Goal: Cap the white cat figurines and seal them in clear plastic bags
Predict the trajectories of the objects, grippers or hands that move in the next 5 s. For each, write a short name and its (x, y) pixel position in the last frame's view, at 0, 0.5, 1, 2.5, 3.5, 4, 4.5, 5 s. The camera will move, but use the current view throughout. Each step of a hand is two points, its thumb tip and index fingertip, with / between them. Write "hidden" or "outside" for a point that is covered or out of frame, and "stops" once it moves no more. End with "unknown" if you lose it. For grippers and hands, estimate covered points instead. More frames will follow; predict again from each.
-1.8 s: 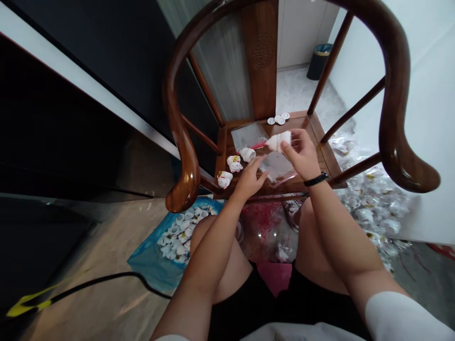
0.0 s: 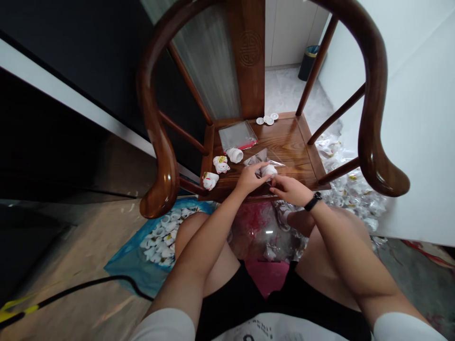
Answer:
left hand: (269, 175)/(270, 164) (264, 172)/(269, 162) (267, 169)/(270, 162) (254, 185)/(258, 159) (258, 185)/(257, 156) (250, 179)/(259, 159) (249, 182)/(254, 179) (253, 166)/(250, 167)
right hand: (271, 189)/(273, 188) (267, 197)/(266, 188) (266, 202)/(264, 194) (257, 191)/(256, 193) (254, 224)/(253, 226) (261, 213)/(245, 213) (285, 179)/(274, 166) (281, 165)/(282, 165)

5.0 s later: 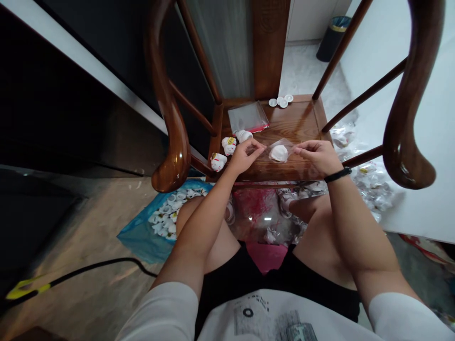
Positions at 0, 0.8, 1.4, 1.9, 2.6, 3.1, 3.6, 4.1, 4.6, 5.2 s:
white cat figurine: (279, 152) (272, 153) (274, 156) (278, 155) (277, 148) (276, 142) (274, 138) (268, 140) (266, 134) (255, 135)
clear plastic bag: (279, 152) (271, 150) (272, 151) (275, 149) (275, 145) (273, 143) (270, 139) (265, 140) (264, 134) (253, 137)
left hand: (265, 149)/(261, 150) (254, 134)/(252, 142) (254, 134)/(253, 142) (257, 136)/(254, 144) (258, 136)/(253, 147) (258, 140)/(244, 148) (256, 141)/(245, 134) (244, 138)/(242, 134) (243, 140)/(245, 148) (253, 154)/(247, 157)
right hand: (294, 150)/(295, 150) (286, 139)/(288, 140) (285, 141)/(289, 148) (290, 138)/(294, 141) (291, 138)/(293, 144) (288, 140)/(299, 146) (292, 134)/(288, 146) (284, 142)/(272, 161) (280, 138)/(275, 157) (274, 121)/(260, 140)

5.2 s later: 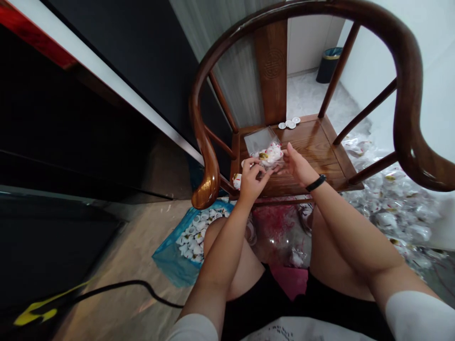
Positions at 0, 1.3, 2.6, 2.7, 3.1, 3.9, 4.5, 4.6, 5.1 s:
white cat figurine: (271, 154) (336, 147) stops
clear plastic bag: (269, 156) (335, 147) stops
white cat figurine: hidden (251, 167) (266, 168) (263, 165) (253, 160) (262, 166) (262, 167) (261, 167) (256, 165)
round white cap: (291, 125) (291, 125) (289, 129) (290, 133) (284, 140) (261, 166) (261, 167) (261, 167) (255, 166)
left hand: (271, 171)/(266, 174) (253, 174)/(249, 157) (268, 175)/(263, 165) (266, 170)/(262, 159) (261, 163)/(249, 150) (270, 171)/(268, 159) (271, 172)/(268, 160) (271, 172)/(268, 160) (269, 168)/(259, 159)
right hand: (286, 143)/(276, 158) (289, 157)/(293, 160) (285, 134)/(290, 126) (290, 135)/(291, 129) (287, 149)/(285, 151) (267, 170)/(257, 164) (267, 169)/(257, 163) (267, 168)/(257, 163) (260, 180)/(253, 165)

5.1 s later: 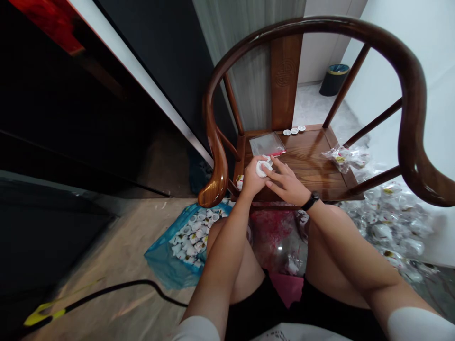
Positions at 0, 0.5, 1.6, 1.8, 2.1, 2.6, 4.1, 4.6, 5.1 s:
white cat figurine: (264, 169) (266, 175) (270, 185) (269, 191) (271, 194) (287, 205) (273, 181) (295, 187) (319, 179)
round white cap: (262, 169) (268, 175) (272, 184) (270, 191) (272, 193) (288, 203) (277, 179) hidden hidden
clear plastic bag: hidden hidden hidden hidden hidden (268, 147) hidden (299, 167) (295, 170)
left hand: (276, 172)/(267, 162) (274, 177)/(273, 166) (277, 189)/(280, 175) (277, 204)/(280, 188) (277, 205)/(281, 192) (288, 214)/(296, 194) (284, 189)/(281, 175) (300, 197)/(303, 173) (291, 184)/(294, 182)
right hand: (267, 183)/(260, 168) (274, 177)/(268, 174) (275, 184)/(269, 181) (273, 190)/(268, 189) (275, 194)/(270, 193) (273, 154)/(272, 150) unknown

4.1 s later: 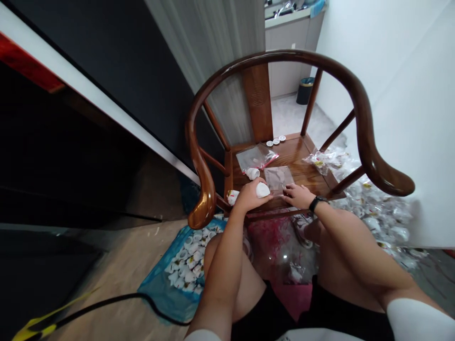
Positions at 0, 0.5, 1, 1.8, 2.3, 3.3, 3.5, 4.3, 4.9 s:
white cat figurine: (262, 190) (284, 194) (305, 183) (290, 202) (291, 193) (283, 182) (285, 182) (278, 183) (278, 183)
clear plastic bag: hidden (282, 176) (281, 178) (284, 181) (287, 184) (283, 183) (284, 183) (281, 184) (276, 186)
left hand: (272, 198)/(267, 185) (288, 204)/(287, 181) (280, 192)/(282, 189) (283, 187)/(285, 188) (286, 189)/(288, 189) (283, 187)/(287, 178) (284, 187)/(287, 174) (273, 199)/(271, 176) (271, 201)/(268, 180)

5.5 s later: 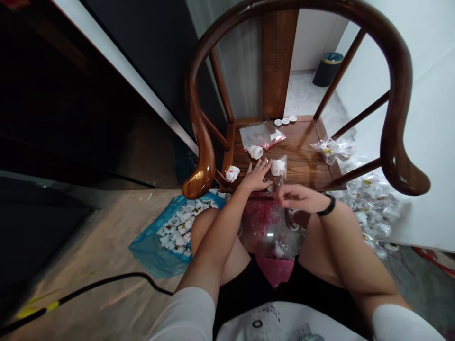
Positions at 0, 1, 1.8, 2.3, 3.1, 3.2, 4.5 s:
white cat figurine: (279, 168) (279, 168) (268, 172) (273, 172) (286, 172) (287, 171) (275, 164)
clear plastic bag: (279, 171) (282, 172) (271, 170) (275, 170) (290, 164) (291, 165) (281, 163)
left hand: (271, 183)/(273, 160) (271, 177)/(272, 178) (257, 155)/(256, 156) (260, 154)/(257, 157) (278, 169)/(277, 157) (281, 174)/(282, 164) (266, 154)/(263, 158)
right hand: (283, 205)/(285, 205) (265, 218)/(260, 216) (287, 176)/(287, 171) (281, 167)/(285, 170) (304, 153)/(305, 158) (307, 152)/(308, 157) (300, 155)/(302, 160)

